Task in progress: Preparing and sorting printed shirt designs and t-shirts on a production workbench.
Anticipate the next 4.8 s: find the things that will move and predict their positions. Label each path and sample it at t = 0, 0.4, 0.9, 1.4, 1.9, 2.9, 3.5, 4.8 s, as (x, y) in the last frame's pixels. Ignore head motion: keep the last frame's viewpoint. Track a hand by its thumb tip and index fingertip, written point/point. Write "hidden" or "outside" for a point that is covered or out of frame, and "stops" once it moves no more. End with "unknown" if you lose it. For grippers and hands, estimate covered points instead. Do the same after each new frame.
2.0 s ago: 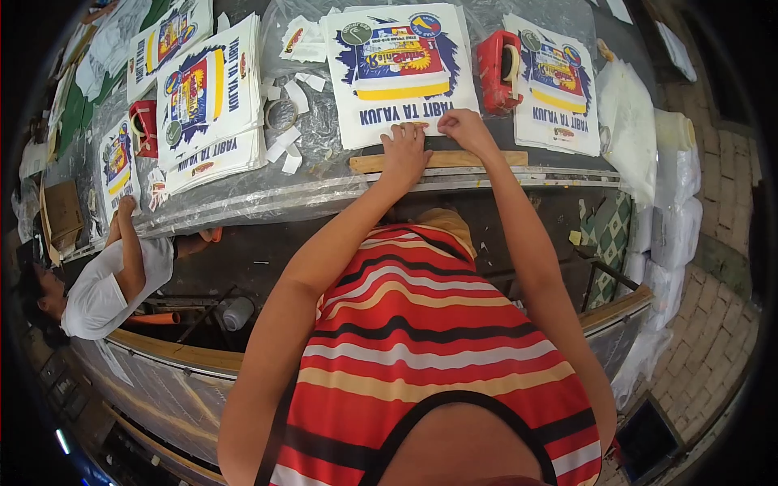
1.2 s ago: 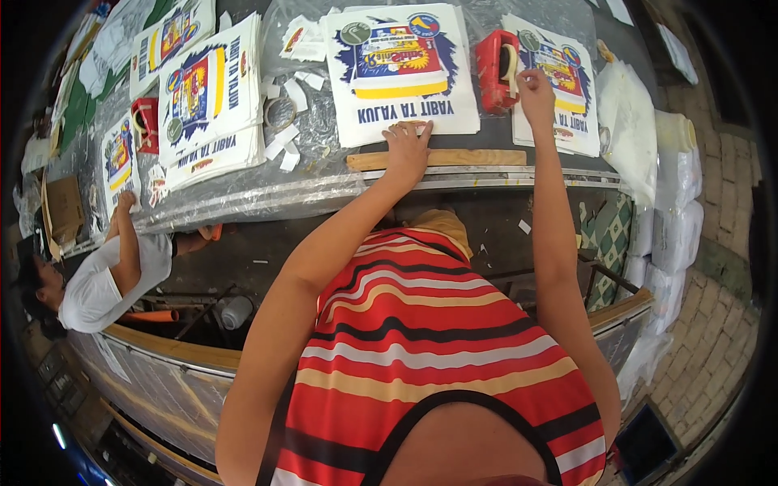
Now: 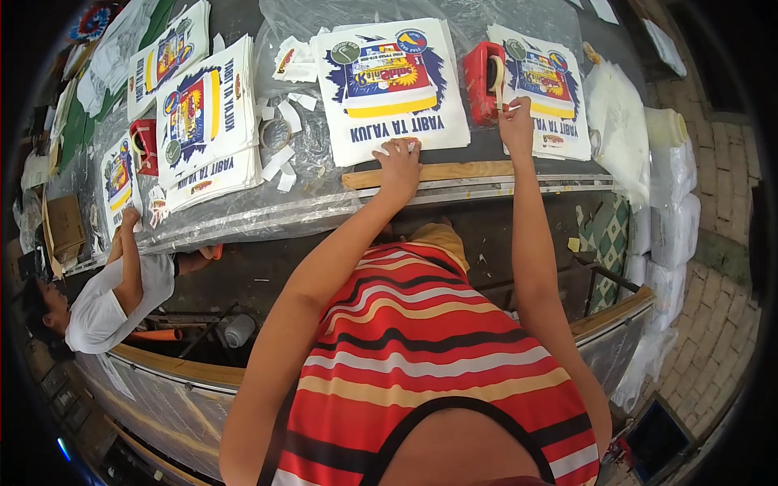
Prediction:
white printed design sheet: (390, 87) (390, 87) (390, 87) (390, 87) (390, 87) (451, 49) (538, 91) (545, 95)
left hand: (419, 166)/(416, 140) (427, 171)/(412, 143) (429, 174)/(415, 145) (427, 174)/(416, 145) (427, 176)/(416, 146) (385, 148)/(371, 133) (488, 177)/(483, 161) (286, 69)/(277, 66)
right hand: (501, 114)/(515, 105) (484, 140)/(488, 135) (383, 140)/(383, 137) (388, 141)/(406, 128) (419, 116)/(435, 119) (532, 100)/(531, 100) (578, 139)/(579, 139) (572, 142)/(566, 139)

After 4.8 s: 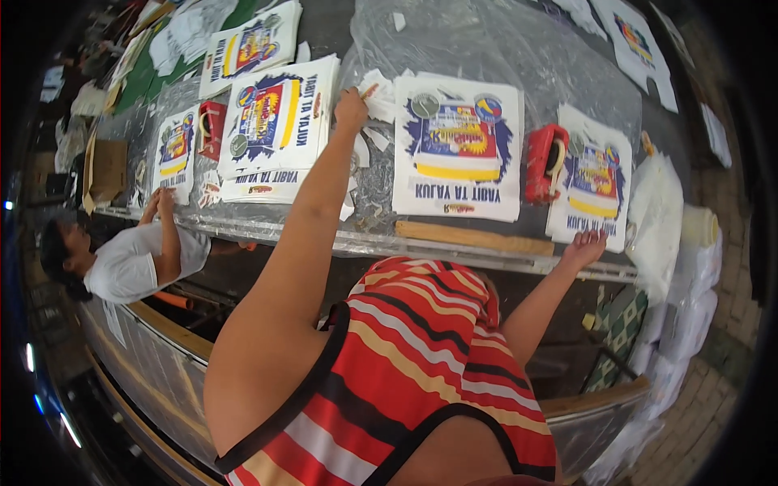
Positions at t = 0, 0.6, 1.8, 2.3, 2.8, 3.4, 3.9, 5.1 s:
small paper logo label: (370, 91) (368, 95) (443, 159) (455, 184) (456, 185) (454, 191) stops
left hand: (362, 98)/(354, 92) (355, 106)/(355, 104) (428, 162)/(428, 156) (443, 186)/(445, 179) (439, 187)/(442, 176) (435, 191)/(430, 177) (435, 192)/(432, 179) (464, 221)/(460, 193)
right hand: (605, 231)/(601, 227) (474, 215)/(475, 201) (472, 201)/(476, 182) (469, 186)/(471, 183) (473, 186)/(479, 185) (467, 189)/(475, 190) (468, 191)/(476, 190) (560, 180)/(564, 180)

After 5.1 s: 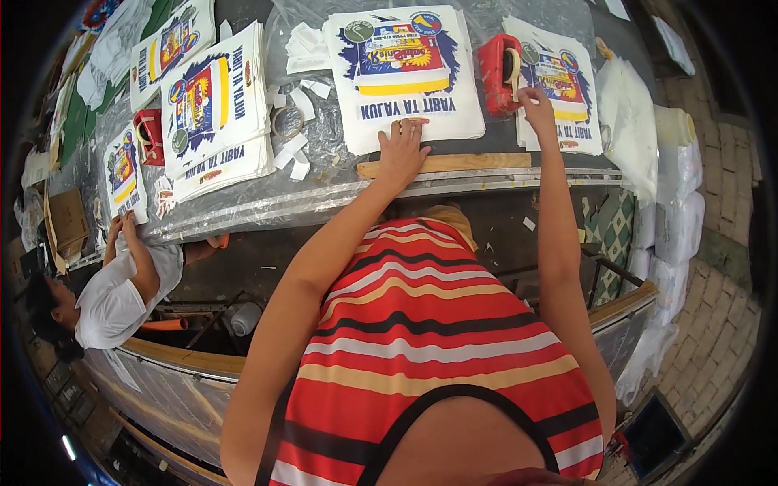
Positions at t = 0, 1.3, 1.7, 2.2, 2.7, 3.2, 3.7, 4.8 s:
right hand: (521, 88)/(525, 88) (458, 126)/(464, 114) (427, 123)/(431, 109) (453, 110)/(467, 106) (515, 91)/(519, 91) (515, 99)/(526, 98) (519, 131)/(522, 118) (383, 125)/(384, 102)

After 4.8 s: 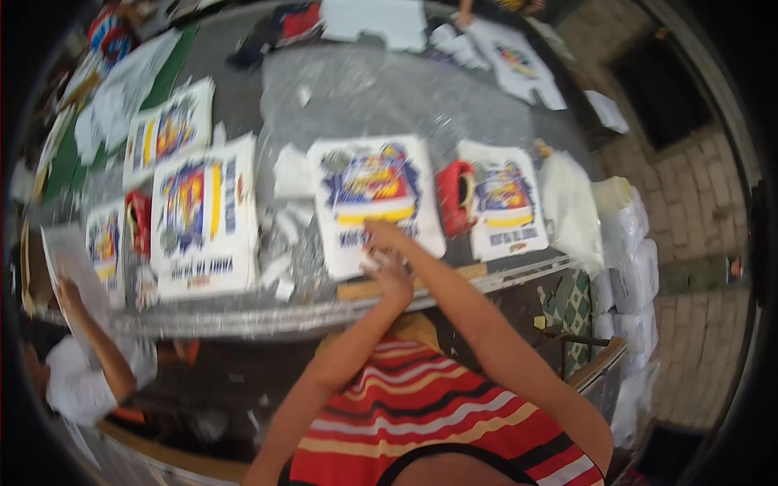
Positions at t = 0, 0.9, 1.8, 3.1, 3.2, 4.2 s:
white printed design sheet: (374, 200) (374, 200) (374, 200) (477, 189) (483, 188) (498, 199)
small paper logo label: hidden hidden (377, 249) (499, 236) (504, 237) (505, 243)
left hand: (407, 271)/(387, 248) (401, 276)/(382, 246) (375, 262)/(369, 248) (477, 307)/(470, 279) (477, 304)/(468, 280) (477, 255)/(468, 230)
right hand: (353, 252)/(353, 230) (420, 244)/(436, 234) (429, 236)/(438, 239) (531, 222)/(529, 229) (533, 225)/(532, 231) (536, 234)/(541, 226)

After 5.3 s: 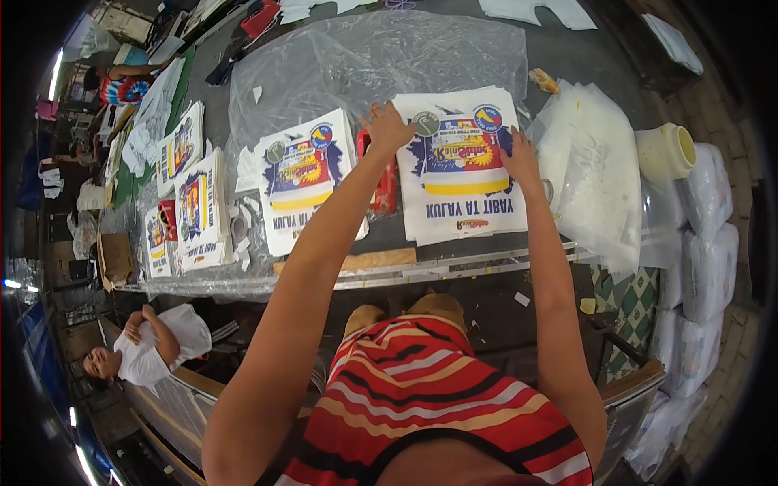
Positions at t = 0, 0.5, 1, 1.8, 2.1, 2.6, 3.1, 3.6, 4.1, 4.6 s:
small paper logo label: hidden hidden hidden hidden (263, 187) (248, 178) (277, 207) (321, 222) stops
left hand: (414, 127)/(384, 103) (420, 111)/(401, 82) (445, 104)/(433, 91) (263, 175)/(255, 157) (256, 189)/(257, 184) (248, 187)/(247, 183) (281, 209)/(277, 205) (299, 228)/(296, 218) (301, 231)/(296, 216) unknown
right hand: (502, 149)/(515, 124) (490, 174)/(500, 142) (443, 241)/(428, 197) (413, 283)/(423, 259) (331, 265)/(335, 248) (300, 252)/(301, 240) (320, 254)/(325, 246) (331, 219)/(340, 219) stops

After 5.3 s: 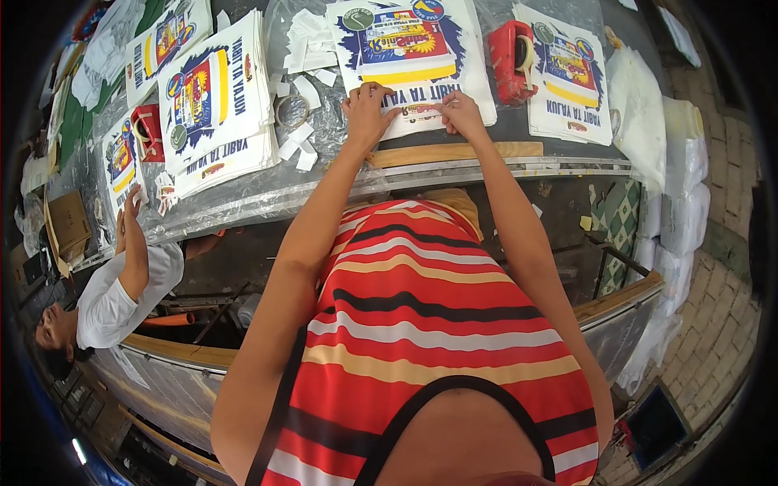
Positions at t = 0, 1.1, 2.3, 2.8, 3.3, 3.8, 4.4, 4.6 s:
left hand: (400, 112)/(391, 94) (434, 136)/(426, 111) (437, 137)/(434, 110) (435, 135)/(435, 110) (436, 135)/(436, 109) (433, 134)/(434, 108) stops
right hand: (435, 106)/(443, 106) (508, 82)/(524, 71) (527, 91)/(543, 90) (498, 115)/(505, 101) (442, 111)/(442, 98) (485, 73)/(497, 70) (535, 77)/(536, 75) (529, 89)/(540, 85)

